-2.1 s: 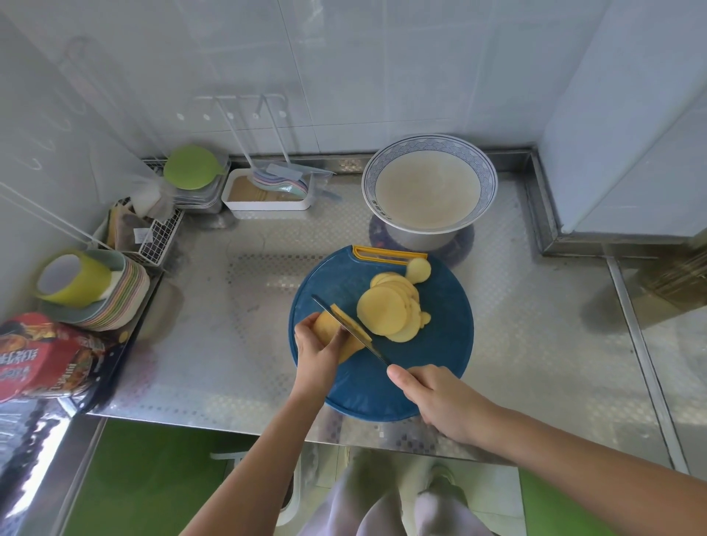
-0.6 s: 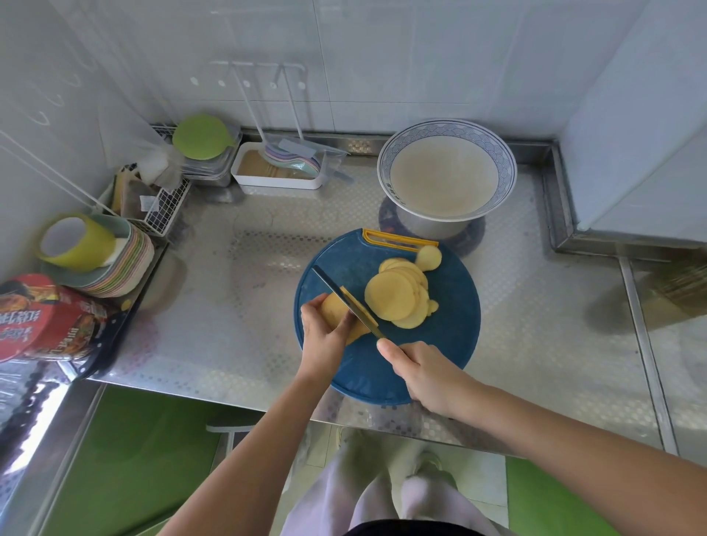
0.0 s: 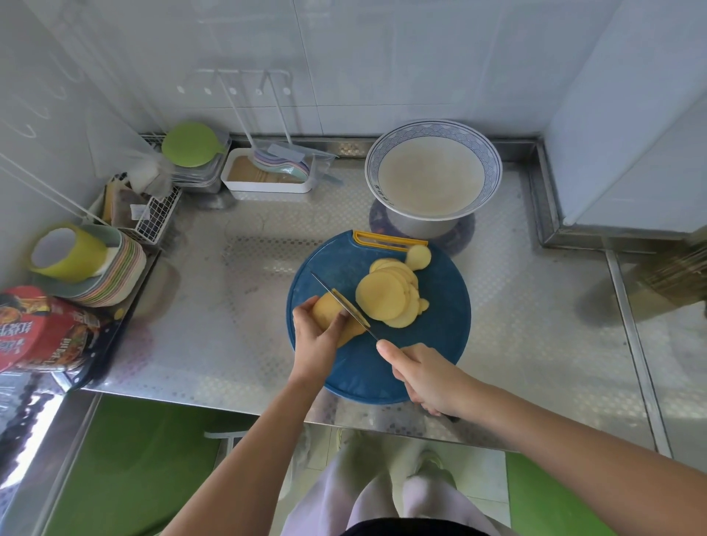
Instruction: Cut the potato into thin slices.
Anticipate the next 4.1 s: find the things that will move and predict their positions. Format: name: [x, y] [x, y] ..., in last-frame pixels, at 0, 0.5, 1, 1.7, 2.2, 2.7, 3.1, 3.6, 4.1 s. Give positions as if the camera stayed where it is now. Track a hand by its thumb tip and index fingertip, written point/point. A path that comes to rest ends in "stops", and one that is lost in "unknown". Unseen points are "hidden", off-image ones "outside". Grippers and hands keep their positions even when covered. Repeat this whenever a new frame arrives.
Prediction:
black kitchen knife: [362, 324] [363, 320] [365, 318] [369, 295] [395, 294] [416, 315] [420, 331] [419, 324] [495, 305]
peeled potato: [336, 317] [340, 319] [345, 322] [342, 319] [358, 333] [353, 345] stops
round potato slice: hidden hidden [361, 311] [369, 303] [379, 296] [390, 316] [394, 309] [401, 292] [381, 296]
left hand: [346, 309]/[320, 299] [354, 318]/[325, 302] [364, 324]/[329, 305] [353, 318]/[325, 299] [381, 358]/[340, 300] [410, 326]/[413, 288] [410, 335]/[412, 311] [418, 301]/[416, 297] [391, 255]/[394, 257]
right hand: [376, 339]/[411, 374] [372, 333]/[407, 364] [370, 325]/[398, 355] [378, 304]/[405, 342] [401, 304]/[441, 335] [410, 325]/[454, 339] [415, 340]/[458, 351] [425, 338]/[471, 348] [515, 334]/[552, 370]

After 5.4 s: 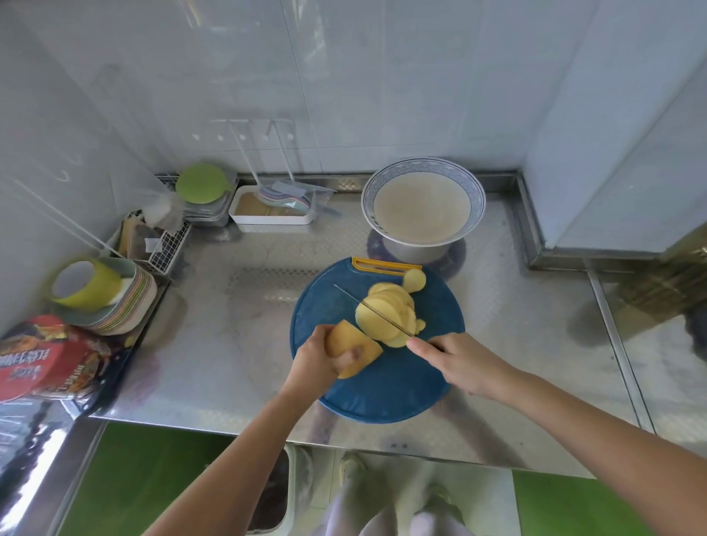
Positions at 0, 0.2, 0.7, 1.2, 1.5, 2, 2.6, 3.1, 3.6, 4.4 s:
black kitchen knife: [395, 326] [382, 329] [371, 334] [370, 340] [370, 344] [376, 337] [383, 344] stops
peeled potato: [351, 348] [343, 340] stops
left hand: [360, 345]/[335, 324] [346, 329]/[325, 314] [353, 329]/[328, 320] [345, 334]/[327, 327] [346, 334]/[329, 330] [353, 327]/[329, 319] stops
right hand: [406, 339]/[448, 363] [394, 344]/[437, 367] [389, 348]/[432, 371] [388, 356]/[430, 382] [391, 361]/[428, 390] [395, 350]/[436, 376] [396, 349]/[431, 383] [394, 360]/[434, 386] [395, 357]/[434, 387] [389, 348]/[432, 382]

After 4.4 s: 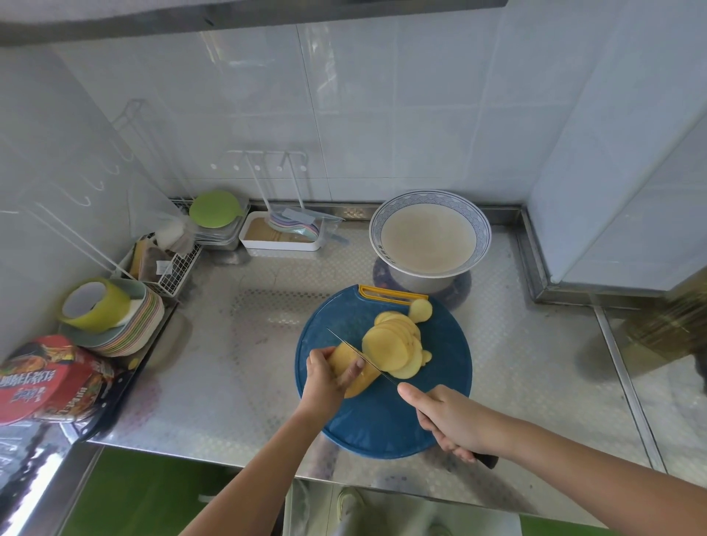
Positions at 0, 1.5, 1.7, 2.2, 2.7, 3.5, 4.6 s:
black kitchen knife: [389, 379] [393, 388] [393, 387] [386, 377] [380, 371] [385, 367] [413, 369]
peeled potato: [352, 370] [352, 372] [353, 371] [354, 370] [351, 368] [353, 369] [354, 391]
round potato slice: hidden hidden hidden hidden [366, 355] [375, 342] [397, 358]
left hand: [360, 362]/[335, 353] [368, 374]/[336, 356] [372, 375]/[337, 357] [368, 367]/[338, 352] [365, 363]/[337, 349] [368, 368]/[339, 352] [387, 361]/[402, 335]
right hand: [396, 382]/[440, 420] [399, 388]/[434, 431] [399, 386]/[434, 428] [387, 373]/[421, 416] [381, 366]/[411, 405] [390, 355]/[412, 398] [406, 363]/[438, 389]

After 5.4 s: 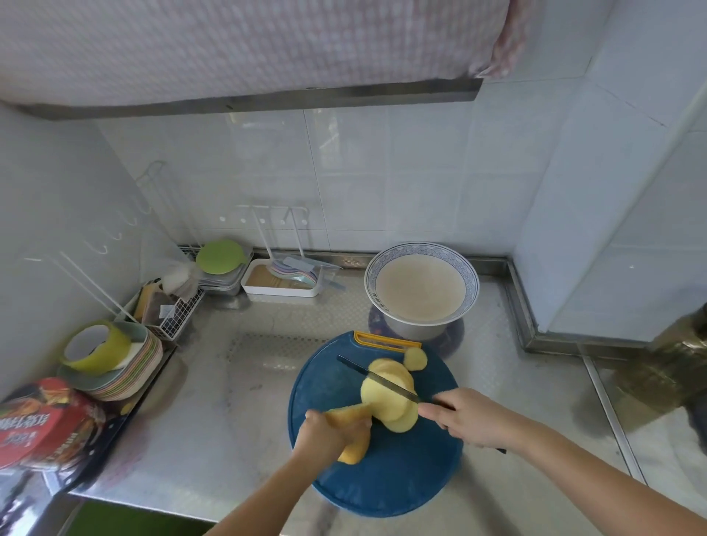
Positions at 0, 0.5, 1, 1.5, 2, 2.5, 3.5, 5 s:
black kitchen knife: [409, 396] [376, 423] [374, 429] [374, 431] [373, 430] [370, 431] [367, 426] [371, 425]
peeled potato: [349, 432] [343, 420] stops
left hand: [336, 427]/[323, 426] [357, 411]/[335, 391] [344, 408]/[329, 404] [346, 408]/[332, 407] [349, 409]/[332, 404] [345, 415]/[328, 404] [343, 415]/[326, 406] [345, 406]/[326, 393]
right hand: [416, 404]/[446, 424] [393, 437]/[415, 466] [395, 450]/[414, 474] [393, 450]/[412, 477] [391, 442]/[411, 480] [382, 439]/[412, 481] [377, 436]/[410, 476] [375, 427]/[406, 464]

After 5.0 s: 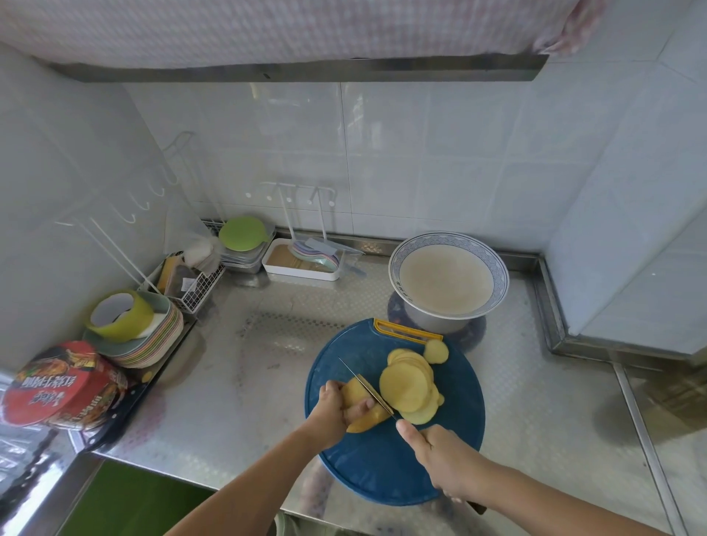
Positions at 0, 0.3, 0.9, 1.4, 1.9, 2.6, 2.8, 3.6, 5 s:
black kitchen knife: [392, 416] [393, 412] [387, 407] [399, 420] [394, 412] [387, 410] [388, 409] [421, 407] [419, 420]
round potato slice: hidden hidden [376, 390] [376, 390] [376, 390] [373, 384] [377, 378] [412, 367] [383, 381]
left hand: [363, 393]/[344, 378] [366, 395]/[343, 377] [366, 401]/[342, 388] [366, 400]/[344, 386] [365, 397]/[347, 384] [370, 397]/[349, 383] [371, 399]/[351, 383] [360, 384]/[347, 378] [383, 395]/[349, 350]
right hand: [397, 418]/[427, 458] [396, 412]/[426, 449] [389, 406]/[412, 445] [405, 425]/[432, 467] [397, 415]/[424, 450] [392, 409]/[410, 447] [393, 403]/[413, 445] [434, 395]/[448, 446] [417, 431]/[443, 457]

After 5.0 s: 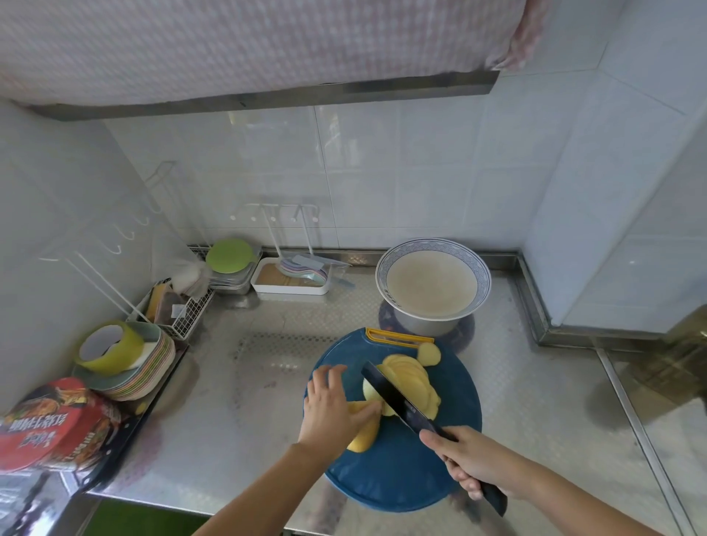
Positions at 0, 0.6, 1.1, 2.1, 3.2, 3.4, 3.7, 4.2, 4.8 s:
black kitchen knife: [416, 421] [411, 411] [380, 426] [381, 430] [362, 415] [366, 423] [385, 434] [376, 426] [390, 433]
peeled potato: [359, 425] [351, 433] [347, 425] stops
left hand: [380, 401]/[343, 361] [365, 426]/[332, 405] [351, 411]/[337, 412] stops
right hand: [416, 432]/[443, 456] [416, 411]/[442, 442] [393, 437]/[423, 466] [389, 435]/[430, 464] [364, 414]/[402, 450] [370, 424]/[407, 457] [388, 440]/[431, 464] [375, 426]/[414, 459] [390, 433]/[434, 469]

